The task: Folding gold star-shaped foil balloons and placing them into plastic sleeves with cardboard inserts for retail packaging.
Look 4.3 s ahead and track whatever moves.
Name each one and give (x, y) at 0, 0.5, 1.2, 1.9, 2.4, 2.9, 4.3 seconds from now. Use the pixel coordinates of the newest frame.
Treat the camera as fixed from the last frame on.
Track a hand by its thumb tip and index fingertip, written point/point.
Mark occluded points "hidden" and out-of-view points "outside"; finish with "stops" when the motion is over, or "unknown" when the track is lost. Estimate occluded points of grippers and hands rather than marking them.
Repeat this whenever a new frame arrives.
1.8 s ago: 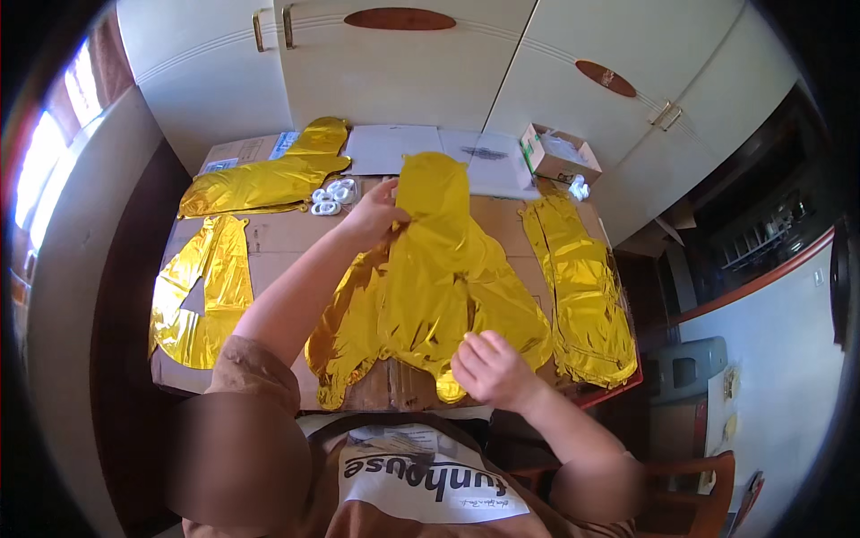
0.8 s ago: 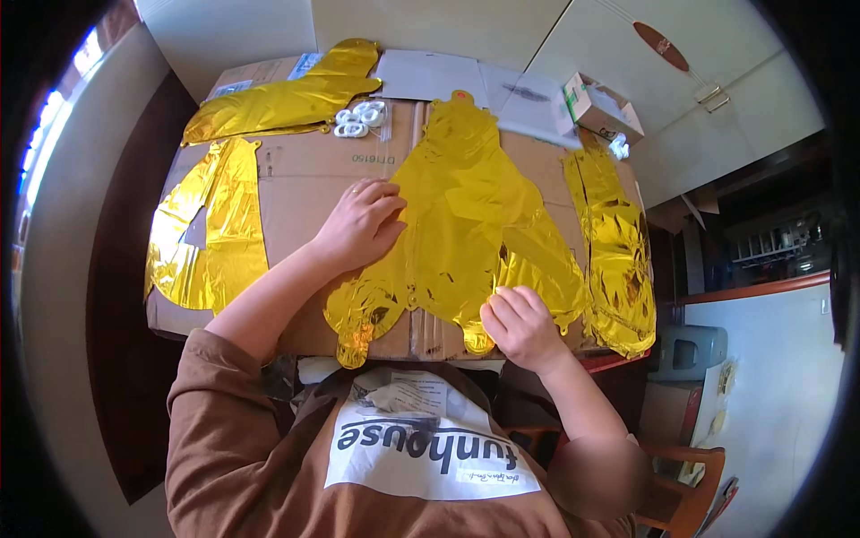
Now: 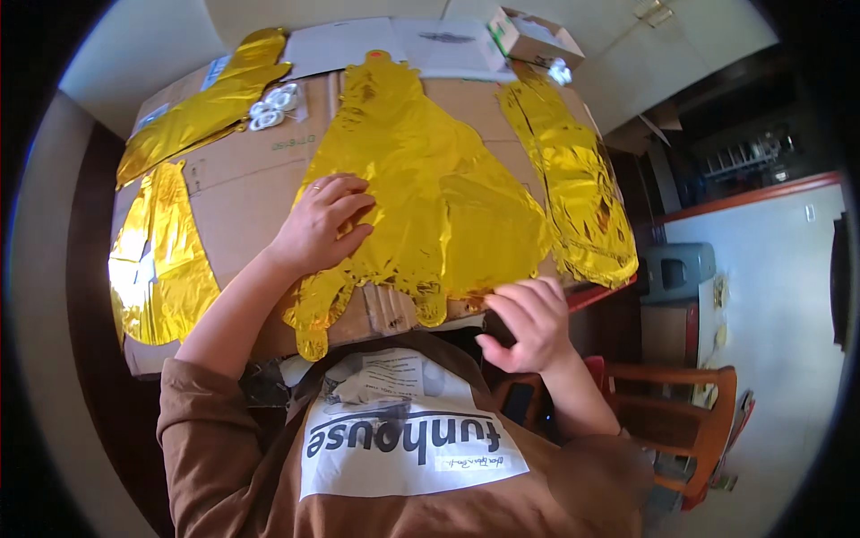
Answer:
left hand: (362, 228)/(368, 200) (361, 228)/(366, 200) (366, 230)/(369, 202) (356, 222)/(363, 197) (342, 214)/(345, 192) (362, 219)/(361, 193) (375, 246)/(389, 202)
right hand: (486, 325)/(494, 299) (469, 239)/(495, 192) (536, 295)/(500, 240) (489, 267)/(497, 256) (489, 283)/(500, 271) (488, 288)/(501, 275) (425, 313)/(424, 285)

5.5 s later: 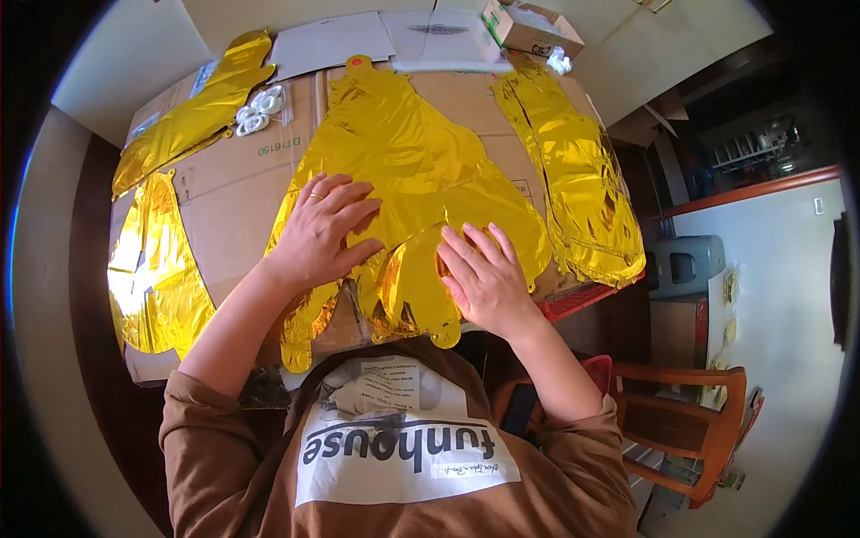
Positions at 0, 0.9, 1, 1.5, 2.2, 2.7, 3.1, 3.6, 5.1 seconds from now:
left hand: (363, 243)/(375, 202) (429, 249)/(448, 226) (430, 249)/(447, 229) (421, 236)/(431, 222) (383, 198)/(388, 176) (383, 198)/(389, 177) (420, 159)/(427, 148) (421, 149)/(426, 135) (410, 194)/(412, 163)
right hand: (449, 278)/(446, 250) (476, 349)/(462, 331) (494, 305)/(489, 284) (460, 155)/(482, 148) (464, 162)/(456, 142) (441, 186)/(429, 163) (436, 187)/(426, 166) (437, 187)/(430, 166) (459, 163)/(459, 139)

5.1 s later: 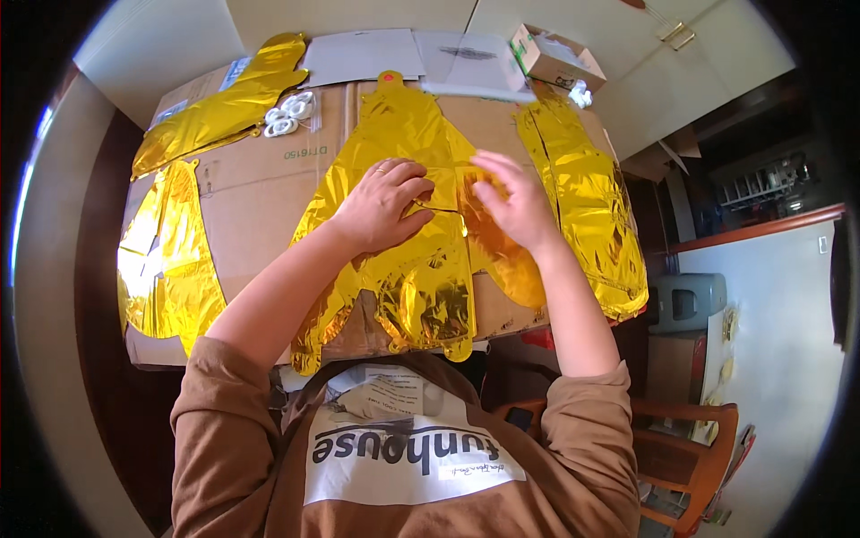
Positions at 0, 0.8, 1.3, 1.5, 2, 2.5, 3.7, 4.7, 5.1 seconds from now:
gold foil balloon: (407, 218) (396, 219) (402, 220) (403, 219) (402, 218) (403, 215) (390, 225) (403, 216) (406, 216)
left hand: (426, 213)/(430, 184) (410, 213)/(420, 180) (398, 204)/(416, 179) (399, 203)/(415, 179) (449, 182)/(457, 163) (447, 151)/(445, 125) (286, 315)/(254, 292) (361, 274)/(355, 265) (367, 238)/(373, 201)
right hand: (475, 188)/(477, 164) (428, 298)/(437, 258) (453, 230)/(453, 200) (453, 235)/(453, 199) (450, 241)/(453, 201) (464, 289)/(458, 248) (431, 260)/(426, 234) (435, 249)/(428, 223) (447, 239)/(434, 218)

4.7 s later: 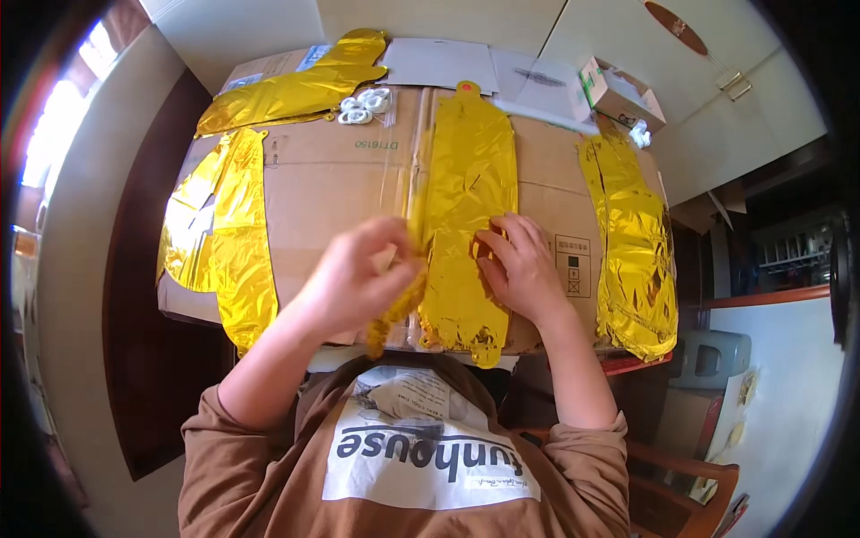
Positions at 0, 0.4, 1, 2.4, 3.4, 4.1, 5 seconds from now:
printed FALL cardboard insert: (438, 63) (438, 63) (438, 63) (438, 63) (437, 61) (510, 27) (482, 234)
left hand: (418, 267)/(412, 258) (427, 236)/(438, 202) (431, 245)/(442, 205) (434, 172)/(439, 146) (418, 156)/(423, 146) (379, 155)/(380, 140) (445, 253)/(457, 229)
right hand: (488, 260)/(486, 234) (500, 253)/(492, 230) (477, 284)/(494, 238) (419, 335)/(417, 293) (435, 90)/(437, 87) (551, 57)/(549, 59) (499, 341)/(479, 346)

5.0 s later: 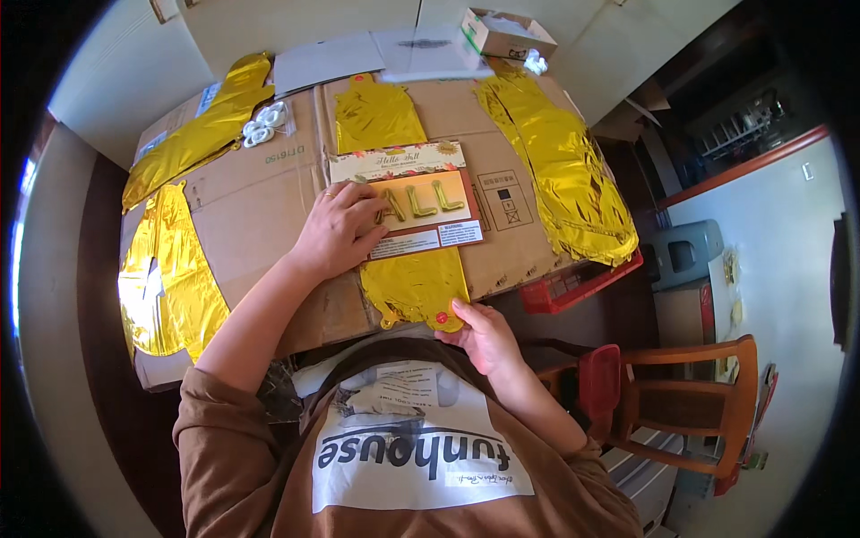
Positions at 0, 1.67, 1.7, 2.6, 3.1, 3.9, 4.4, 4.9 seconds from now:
gold foil balloon: (399, 199) (401, 203) (401, 204) (444, 244) (449, 251) (427, 193) (430, 200) (426, 215)
printed FALL cardboard insert: (406, 199) (393, 194) (393, 193) (447, 241) (456, 251) (411, 209) (419, 206) (424, 202)
left hand: (378, 230)/(381, 204) (372, 210)/(367, 185) (371, 210)/(365, 185) (414, 250)/(418, 223) (420, 261)/(428, 230) (333, 235)/(329, 209) (383, 246)/(384, 215) (391, 253)/(385, 228)
right hand: (460, 294)/(444, 307) (457, 242)/(467, 241) (457, 242)/(468, 242) (504, 285)/(493, 283) (492, 291)/(483, 285) (411, 259)/(423, 258) (485, 226)/(479, 194) (477, 239)/(474, 207)

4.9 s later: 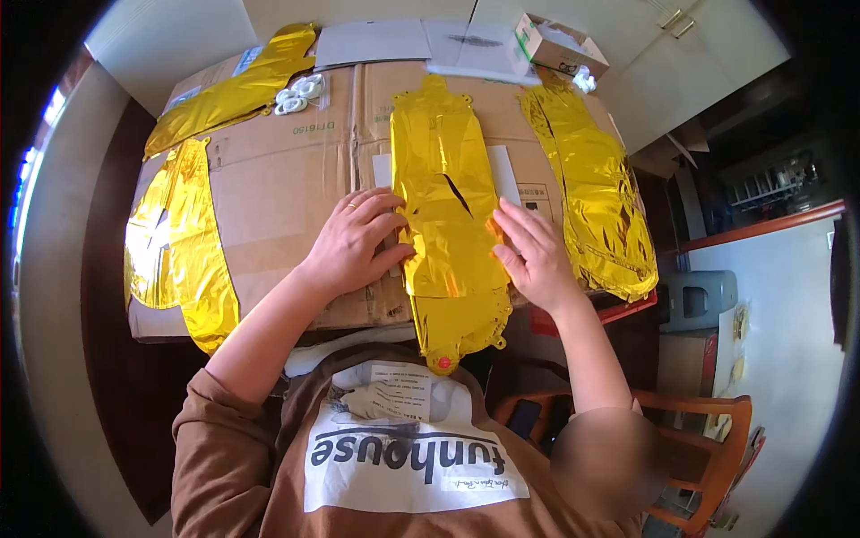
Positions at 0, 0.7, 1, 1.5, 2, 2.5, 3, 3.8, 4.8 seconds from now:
gold foil balloon: (447, 215) (443, 216) (454, 238) (468, 264) (464, 254) (471, 249) (471, 249) (452, 195) (444, 201)
printed FALL cardboard insert: (447, 202) (447, 203) (461, 231) (470, 262) (470, 266) (474, 261) (473, 264) (454, 210) (452, 215)
left hand: (404, 248)/(403, 221) (401, 259)/(398, 226) (407, 291)/(408, 256) (418, 331)/(425, 295) (420, 337)/(428, 312) (414, 323)/(425, 308) (403, 301)/(410, 301) (390, 270)/(403, 251) (471, 198)/(491, 190)
right hand: (496, 250)/(499, 216) (503, 238)/(497, 212) (510, 282)/(506, 255) (513, 321)/(517, 287) (512, 325)/(517, 292) (522, 313)/(521, 292) (536, 306)/(538, 290) (503, 282)/(505, 243) (426, 321)/(430, 269)

